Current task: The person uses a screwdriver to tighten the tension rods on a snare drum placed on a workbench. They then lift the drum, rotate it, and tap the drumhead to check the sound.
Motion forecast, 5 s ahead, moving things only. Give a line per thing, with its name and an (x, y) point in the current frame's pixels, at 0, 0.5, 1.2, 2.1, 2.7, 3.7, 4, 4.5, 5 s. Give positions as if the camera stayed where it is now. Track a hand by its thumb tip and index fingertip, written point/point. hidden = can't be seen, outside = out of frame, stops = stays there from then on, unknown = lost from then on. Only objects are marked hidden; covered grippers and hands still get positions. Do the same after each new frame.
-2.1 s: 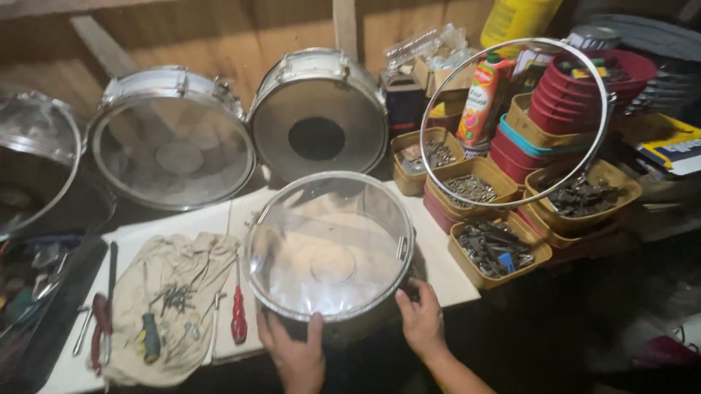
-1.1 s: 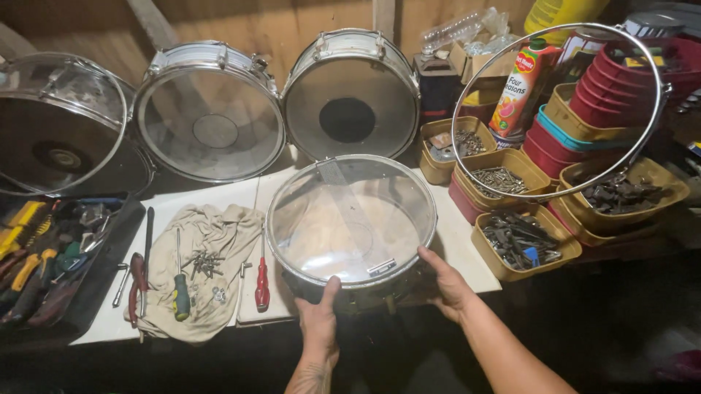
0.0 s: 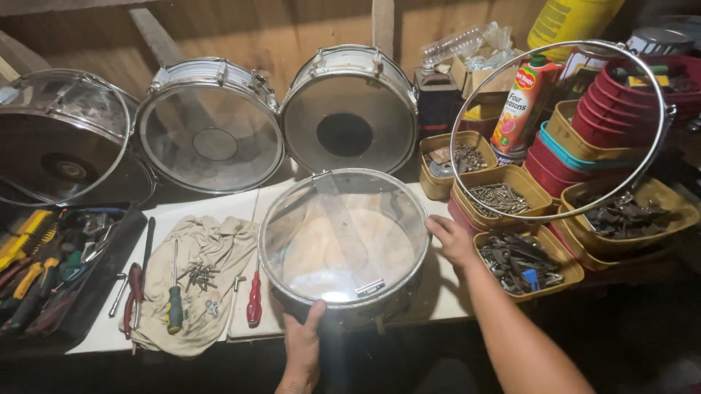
snare drum with clear head: (344, 242) (345, 241) (346, 243) (348, 236) (349, 236) (353, 246) (351, 257) (344, 264) (343, 263)
left hand: (320, 301)/(290, 293) (321, 302)/(286, 309) (320, 305)/(278, 294) (295, 282)/(281, 276) (320, 286)/(285, 277) (333, 335)/(304, 333) (348, 335)/(346, 342) (344, 336)/(355, 334) (343, 333)/(361, 338)
right hand: (428, 222)/(426, 218) (419, 221)/(427, 214) (422, 224)/(416, 219) (420, 239)/(415, 233) (423, 247)/(418, 234) (408, 281)/(429, 266) (398, 304)/(438, 308) (377, 320)/(427, 330) (406, 306)/(431, 318)

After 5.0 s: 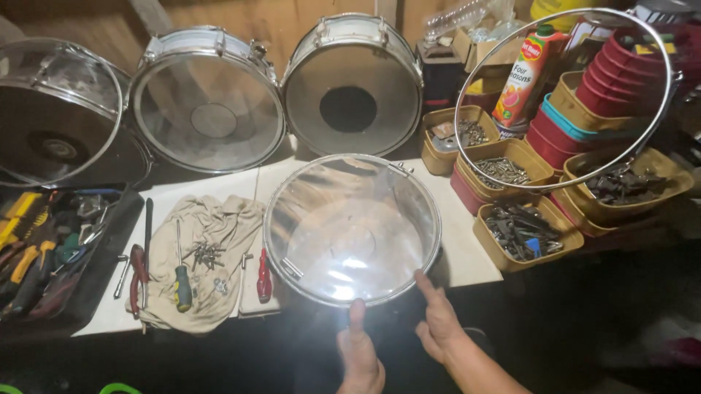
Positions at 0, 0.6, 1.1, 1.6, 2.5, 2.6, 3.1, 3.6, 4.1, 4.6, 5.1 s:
snare drum with clear head: (353, 234) (351, 234) (351, 233) (354, 232) (355, 233) (354, 233) (356, 230) (360, 227) (360, 224) (361, 228) (353, 217)
left hand: (356, 301)/(372, 307) (354, 299)/(366, 297) (354, 300)/(361, 304) (354, 297)/(365, 302) (341, 294)/(356, 300) (338, 296)/(355, 305) (339, 292)/(356, 307) (350, 294)/(355, 310) (253, 221)/(259, 221) (274, 235)/(271, 230) (304, 262)/(295, 267)
right hand: (419, 272)/(439, 285) (414, 271)/(398, 265) (411, 275)/(413, 263) (411, 272)/(405, 262) (412, 272)/(411, 263) (412, 274)/(413, 264) (408, 277)/(410, 275) (396, 279)/(388, 277) (399, 276)/(392, 275) (418, 272)/(446, 267) (437, 217)/(439, 222)

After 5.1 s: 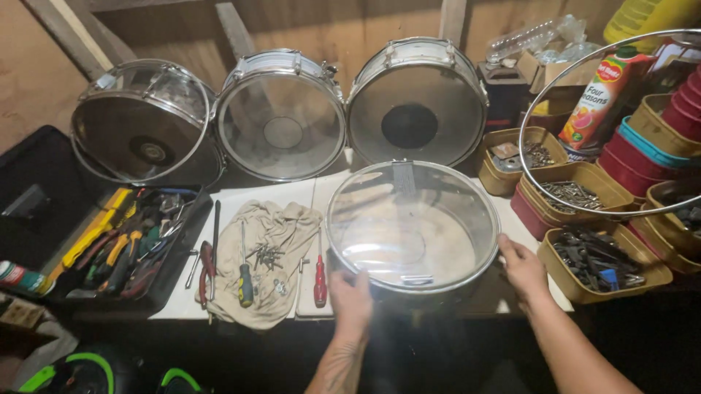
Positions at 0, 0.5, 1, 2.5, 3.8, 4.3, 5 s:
snare drum with clear head: (413, 231) (423, 246) (422, 245) (404, 238) (409, 235) (408, 237) (424, 246)
left hand: (363, 270)/(354, 275) (399, 299)/(395, 318) (331, 254)/(338, 256) (342, 272)/(327, 262) (348, 273)/(331, 262) (333, 272)/(333, 268) (346, 291)/(348, 287)
right hand: (502, 237)/(501, 242) (444, 320)/(442, 354) (445, 314)/(433, 337) (510, 231)/(513, 233) (499, 244)/(489, 237) (498, 246)/(489, 239) (494, 301)/(506, 275)

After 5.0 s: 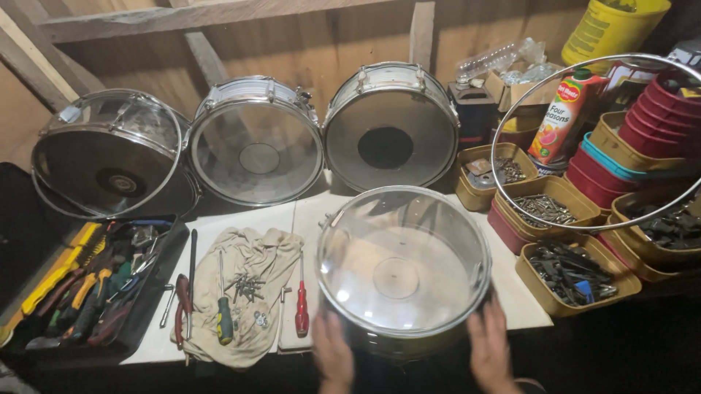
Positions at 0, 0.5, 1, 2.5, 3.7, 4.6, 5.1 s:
snare drum with clear head: (404, 266) (422, 267) (421, 267) (420, 263) stops
chrome drum hoop: (608, 141) (608, 141) (608, 141) (608, 141) (607, 139) (489, 202) (425, 236)
left hand: (329, 317)/(331, 311) (405, 362)/(381, 339) (407, 368)/(381, 340) (176, 326)/(177, 324) (280, 300)/(279, 298) (295, 279)/(296, 271) (336, 239)/(323, 239)
right hand: (475, 318)/(484, 291) (500, 271)/(498, 258) (501, 270)/(497, 258) (509, 295)/(515, 284) (691, 166)/outside unknown

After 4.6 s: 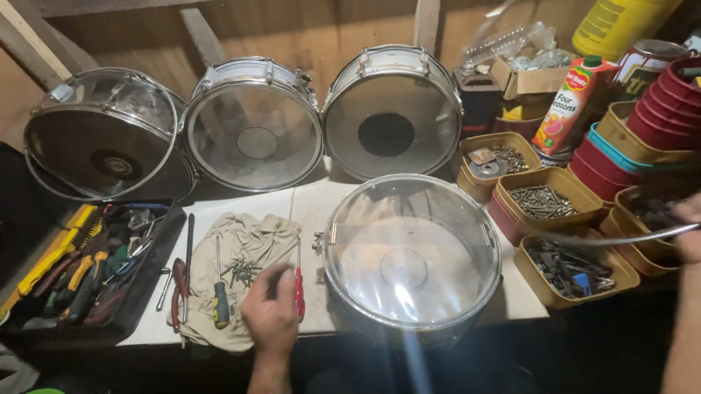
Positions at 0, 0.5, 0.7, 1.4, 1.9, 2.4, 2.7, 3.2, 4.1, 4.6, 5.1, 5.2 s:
chrome drum hoop: (497, 197) (429, 233) (424, 246) (425, 254) (443, 206) (428, 240) (420, 242) (414, 250) (413, 259) (408, 252) stops
left hand: (288, 274)/(290, 266) (332, 233)/(319, 233) (332, 248)/(319, 249) (328, 262)/(322, 257) (321, 251)/(328, 240) (338, 249)/(322, 245) (331, 260)/(318, 252) (326, 240)/(320, 236) (325, 264)/(319, 263) (319, 255)/(318, 256) stops

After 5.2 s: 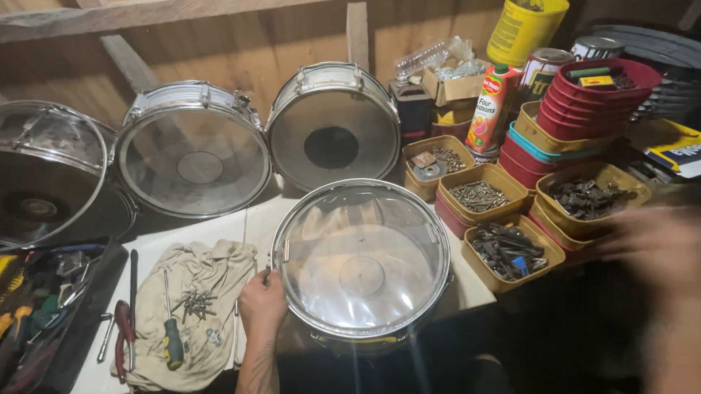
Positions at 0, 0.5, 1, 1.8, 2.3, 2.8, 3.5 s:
left hand: (273, 272)/(270, 273) (272, 268)/(270, 270) (275, 268)/(274, 271) (275, 251)/(272, 258) (278, 223)/(276, 231) (280, 223)/(278, 238) (276, 275)/(264, 277)
right hand: (619, 239)/(620, 216) (442, 255)/(446, 242) (446, 245)/(448, 236) (435, 215)/(445, 218) (410, 188)/(420, 196) (405, 188)/(418, 204) (441, 225)/(451, 226)

